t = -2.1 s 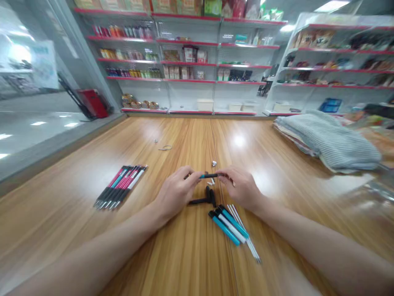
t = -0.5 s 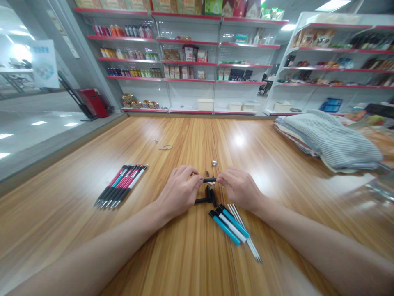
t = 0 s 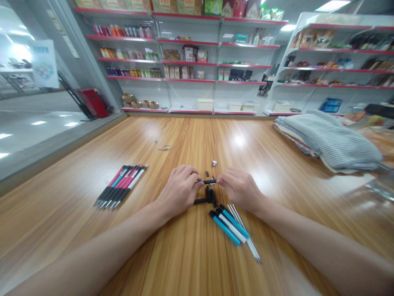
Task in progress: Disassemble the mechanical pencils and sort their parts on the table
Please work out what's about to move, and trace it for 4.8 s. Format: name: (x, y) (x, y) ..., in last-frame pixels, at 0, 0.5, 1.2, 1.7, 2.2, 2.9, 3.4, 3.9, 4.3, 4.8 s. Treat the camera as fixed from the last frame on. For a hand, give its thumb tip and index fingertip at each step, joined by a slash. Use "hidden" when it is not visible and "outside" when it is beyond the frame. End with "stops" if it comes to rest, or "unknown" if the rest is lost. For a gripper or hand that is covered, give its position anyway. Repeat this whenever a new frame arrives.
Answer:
turquoise mechanical pencil with black grip: (199, 182) (200, 181) (205, 171) (203, 171) (206, 174) (209, 176) (207, 175) (207, 174) (198, 172) (188, 190)
left hand: (201, 184)/(201, 183) (202, 182)/(200, 183) (187, 164)/(181, 181) (187, 165)/(184, 179) (190, 170)/(185, 185) (194, 178)/(189, 187) (189, 168)/(187, 186) (193, 173)/(189, 183) (186, 164)/(187, 166) (189, 166)/(188, 162)
right hand: (221, 181)/(221, 185) (223, 181)/(221, 185) (230, 173)/(228, 176) (227, 174)/(227, 177) (229, 174)/(234, 184) (231, 174)/(236, 186) (231, 176)/(234, 184) (232, 176)/(235, 185) (220, 188)/(226, 193) (225, 181)/(226, 189)

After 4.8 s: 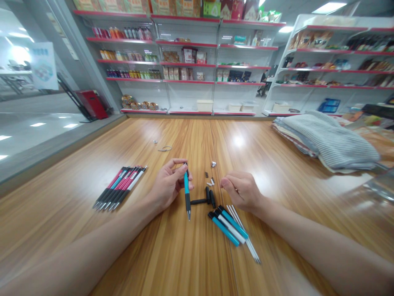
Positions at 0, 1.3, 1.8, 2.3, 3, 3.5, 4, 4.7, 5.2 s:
turquoise mechanical pencil with black grip: (187, 192) (92, 189) (103, 187) hidden hidden hidden (105, 185) stops
left hand: (188, 168)/(187, 163) (116, 168)/(111, 168) (125, 167)/(118, 169) (137, 158)/(123, 159) (144, 168)/(141, 164) (145, 168)/(141, 165) (190, 181)/(193, 176) (201, 208)/(213, 204) (209, 225)/(216, 224)
right hand: (224, 182)/(225, 190) (224, 179)/(224, 189) (224, 179)/(226, 191) (224, 180)/(227, 192) (224, 181)/(226, 192) (228, 174)/(227, 189) (225, 173)/(225, 189) (225, 199)/(231, 200) (220, 187)/(222, 190)

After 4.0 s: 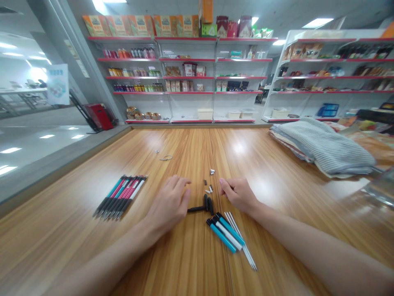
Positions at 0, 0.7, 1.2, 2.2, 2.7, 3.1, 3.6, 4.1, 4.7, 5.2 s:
turquoise pencil barrel with black top: (222, 237) (222, 237) (218, 243) (174, 170) (179, 172) (188, 182) (194, 200) (203, 191) (201, 190) (200, 202)
small white plastic insert: (207, 192) (207, 192) (207, 192) (208, 193) hidden hidden hidden (216, 187) (215, 187) hidden
left hand: (189, 189)/(192, 184) (199, 215)/(210, 211) (206, 232)/(214, 231) (175, 174)/(177, 181) (180, 177)/(181, 179) (187, 186)/(190, 187) (190, 196)/(198, 198) (191, 194)/(196, 195) (191, 193)/(195, 194) (196, 205)/(209, 200)
right hand: (221, 181)/(223, 196) (222, 205)/(229, 207) (217, 194)/(220, 197) (217, 195)/(209, 192) (215, 197)/(211, 194) (215, 196)/(213, 196) (216, 195)/(213, 195) (219, 188)/(218, 190) (220, 187)/(218, 189) (215, 199)/(213, 200)

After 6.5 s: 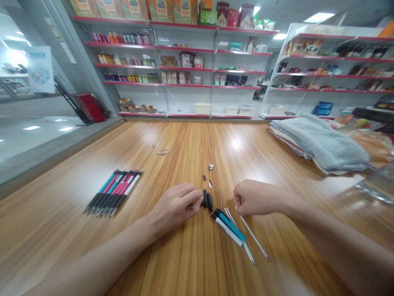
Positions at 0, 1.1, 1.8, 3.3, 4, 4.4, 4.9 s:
thin white refill tube: (251, 234) hidden hidden (205, 194) (191, 187) (191, 187) (193, 190)
left hand: (198, 200)/(202, 200) (200, 201)/(203, 202) (200, 201)/(202, 203) (197, 198)/(198, 197) (192, 188)/(191, 191) (192, 189)/(191, 193) (194, 192)/(192, 197)
right hand: (243, 209)/(243, 211) (212, 200)/(209, 201) (217, 201)/(207, 202) (214, 195)/(212, 195) (219, 183)/(210, 178) (218, 184)/(217, 184) (217, 186)/(215, 188)

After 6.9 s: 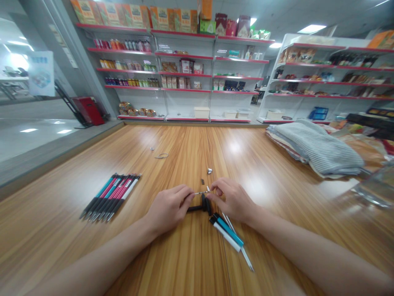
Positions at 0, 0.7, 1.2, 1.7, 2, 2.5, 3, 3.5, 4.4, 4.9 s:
black pencil grip section: (209, 206) (211, 208) (215, 191) (213, 191) (205, 199) (203, 198) (205, 197) (204, 199) stops
left hand: (193, 197)/(192, 201) (193, 197)/(192, 202) (192, 196)/(192, 201) (193, 198)/(193, 201) (197, 204)/(202, 201) (197, 204)/(201, 199) (197, 205)/(200, 201) (197, 206)/(200, 197) (197, 206)/(197, 205) (199, 208)/(199, 205)
right hand: (211, 196)/(213, 192) (218, 206)/(210, 205) (220, 191)/(217, 191) (216, 193)/(215, 193) (211, 204)/(208, 201) (214, 200)/(206, 197) (212, 202)/(208, 197) (211, 201)/(211, 200) (211, 202)/(215, 203) (210, 205)/(220, 209)

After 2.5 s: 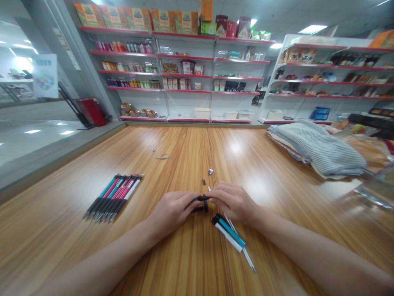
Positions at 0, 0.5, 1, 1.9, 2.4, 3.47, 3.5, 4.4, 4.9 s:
black pencil grip section: (198, 209) (198, 209) hidden hidden hidden hidden hidden hidden (197, 224)
left hand: (198, 204)/(203, 199) (198, 205)/(201, 202) (199, 206)/(202, 197) (199, 206)/(199, 205) (201, 208)/(200, 205) (200, 209)/(200, 209) (200, 209)/(201, 209) (199, 208)/(201, 207) (195, 206)/(192, 212)
right hand: (215, 201)/(207, 198) (213, 202)/(210, 197) (213, 202)/(212, 200) (212, 202)/(216, 204) (212, 205)/(221, 209) (210, 209)/(219, 210) (210, 210)/(219, 210) (208, 209)/(219, 211) (211, 209)/(216, 208)

